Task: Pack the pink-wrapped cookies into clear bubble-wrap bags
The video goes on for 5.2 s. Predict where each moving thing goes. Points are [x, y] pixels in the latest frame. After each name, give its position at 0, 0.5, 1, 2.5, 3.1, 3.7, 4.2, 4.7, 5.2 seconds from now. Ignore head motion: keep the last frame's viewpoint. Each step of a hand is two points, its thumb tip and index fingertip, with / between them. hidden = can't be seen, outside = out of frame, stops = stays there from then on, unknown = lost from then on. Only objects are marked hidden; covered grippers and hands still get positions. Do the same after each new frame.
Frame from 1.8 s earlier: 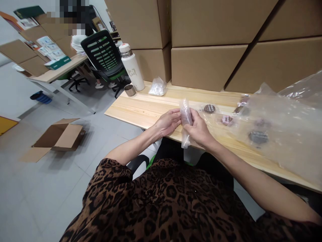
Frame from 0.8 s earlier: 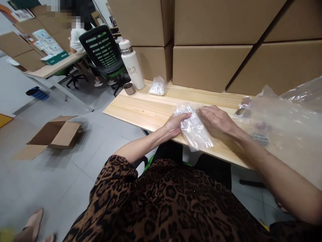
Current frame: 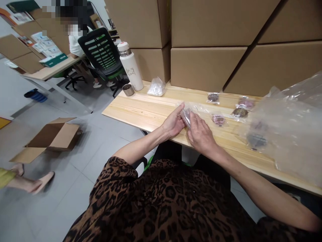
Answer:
clear bubble-wrap bag: [188, 118] [196, 118] [199, 111] [171, 90] [173, 93] [170, 92] stops
clear bubble-wrap bag: hidden hidden hidden hidden hidden outside outside outside [225, 134]
left hand: [185, 104]/[188, 107] [198, 107]/[196, 106] [199, 101]/[196, 96] [169, 84]/[167, 80] [179, 96]/[177, 90] [176, 94]/[175, 88] [179, 94]/[176, 86] [240, 95]/[238, 101] [184, 127]/[188, 116]
right hand: [187, 131]/[188, 112] [199, 121]/[197, 116] [199, 128]/[199, 115] [170, 86]/[177, 84] [181, 98]/[183, 91] [283, 132]/[289, 122] [257, 148]/[255, 138] outside [215, 150]/[205, 142]

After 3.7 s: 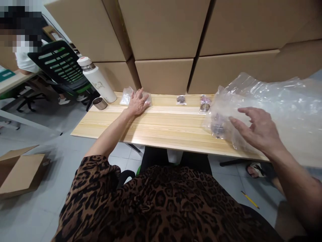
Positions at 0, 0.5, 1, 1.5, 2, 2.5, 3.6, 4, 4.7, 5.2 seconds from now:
clear bubble-wrap bag: [262, 114] [261, 117] [266, 108] [192, 132] [169, 141] [196, 141] [192, 143] [189, 138] stops
dark cookie in clear wrapper: [218, 130] [218, 130] [218, 130] [218, 130] [218, 127] [170, 112] [156, 124] [159, 126] [160, 124] [166, 121]
dark cookie in clear wrapper: [181, 99] [181, 99] [181, 99] [181, 99] [181, 99] [181, 99] [180, 97] [159, 123] [161, 122] [166, 119]
left hand: [149, 101]/[148, 96] [152, 102]/[149, 94] [194, 98]/[197, 102] [160, 132]/[163, 121] [136, 129]/[139, 126] [160, 126]/[162, 118] [159, 123]/[159, 120] [157, 116]/[163, 119] [158, 114]/[163, 118] [165, 117]/[171, 117]
right hand: [231, 120]/[233, 112] [220, 136]/[217, 129] [258, 123]/[250, 115] [188, 148]/[179, 142] [214, 131]/[215, 121] [171, 111]/[176, 112] [174, 101]/[181, 102] [153, 115]/[161, 121] [161, 119]/[170, 116] [167, 115]/[175, 113]

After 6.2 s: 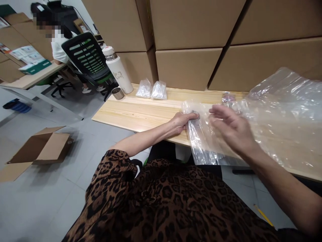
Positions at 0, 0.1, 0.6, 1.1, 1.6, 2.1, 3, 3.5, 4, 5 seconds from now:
clear bubble-wrap bag: [211, 133] [210, 133] [208, 127] [216, 134] [210, 123] [211, 128] [204, 108] [192, 109] [175, 91] [173, 94]
clear bubble-wrap bag: hidden hidden hidden hidden hidden hidden [280, 121] [280, 121] [280, 121] [302, 114]
left hand: [200, 116]/[197, 115] [200, 117]/[198, 116] [204, 100]/[205, 112] [208, 115]/[208, 114] [207, 106]/[206, 108] [209, 107]/[207, 108] [212, 114]/[208, 106] [198, 100]/[189, 97] [173, 85]/[173, 81] [177, 87]/[176, 89]
right hand: [208, 117]/[208, 107] [194, 128]/[196, 112] [196, 131]/[197, 115] [207, 127]/[205, 126] [198, 134]/[203, 112] [205, 127]/[202, 124] [213, 99]/[195, 99] [191, 106]/[183, 106] unknown

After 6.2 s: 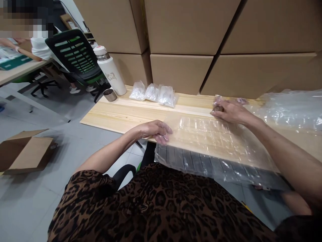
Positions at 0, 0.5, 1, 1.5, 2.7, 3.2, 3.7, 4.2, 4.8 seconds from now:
clear bubble-wrap bag: [214, 148] [211, 148] [205, 139] [208, 131] [210, 135] [199, 128] [214, 128] [222, 127] [219, 126]
pink-wrapped cookie: [219, 99] [218, 100] [218, 89] [177, 124] [176, 124] [174, 125] [181, 127] [183, 127] [185, 126]
brown-gold wrapped cookie: [218, 109] [218, 111] [218, 111] [218, 111] [182, 122] [178, 123] [184, 124] [186, 124] hidden
left hand: [166, 136]/[171, 133] [169, 128]/[170, 130] [170, 121]/[175, 120] [179, 118]/[180, 118] [178, 114]/[183, 119] [181, 117]/[179, 118] [185, 120]/[188, 121] [183, 116]/[188, 121] [178, 109]/[191, 119]
right hand: [213, 112]/[214, 105] [212, 102]/[221, 99] [215, 98]/[213, 99] [173, 124]/[177, 132] [181, 121]/[185, 117] [180, 119]/[184, 118] [186, 122]/[182, 119] [187, 123]/[188, 118] [188, 124]/[189, 118]

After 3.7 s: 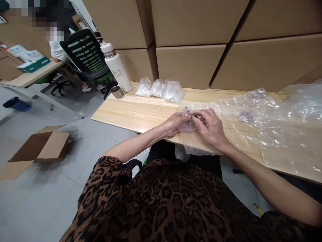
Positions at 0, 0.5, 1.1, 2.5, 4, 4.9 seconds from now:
clear bubble-wrap bag: [221, 123] [225, 123] [222, 122] [214, 120] [194, 116] [193, 119]
left hand: [192, 116]/[195, 117] [190, 112]/[195, 117] [185, 104]/[199, 115] [200, 118]/[200, 117] [183, 108]/[181, 106] [189, 112]/[187, 110]
right hand: [193, 118]/[189, 115] [194, 119]/[195, 114] [194, 120]/[197, 114] [197, 139]/[199, 119] [211, 136]/[211, 128] [193, 126]/[188, 112]

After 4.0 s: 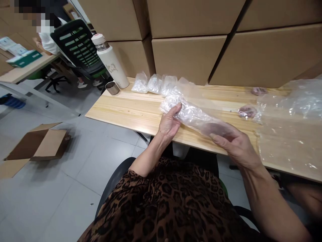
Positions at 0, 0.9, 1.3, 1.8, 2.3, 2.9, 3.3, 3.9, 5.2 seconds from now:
clear bubble-wrap bag: [191, 113] [190, 116] [188, 113] [196, 119] [182, 102] [195, 108] [169, 89] [164, 88] [164, 78]
left hand: [180, 105]/[178, 103] [186, 109]/[184, 107] [193, 116]/[184, 103] [194, 104]/[189, 105] [175, 84]/[175, 81] [202, 109]/[201, 111] [177, 91]/[167, 84] [166, 79]/[169, 76] [183, 78]/[182, 73]
right hand: [208, 134]/[208, 125] [190, 123]/[185, 109] [196, 124]/[192, 117] [195, 123]/[192, 117] [209, 124]/[209, 99] [209, 107]/[207, 109] [196, 100]/[194, 88] [164, 83]/[163, 86] unknown

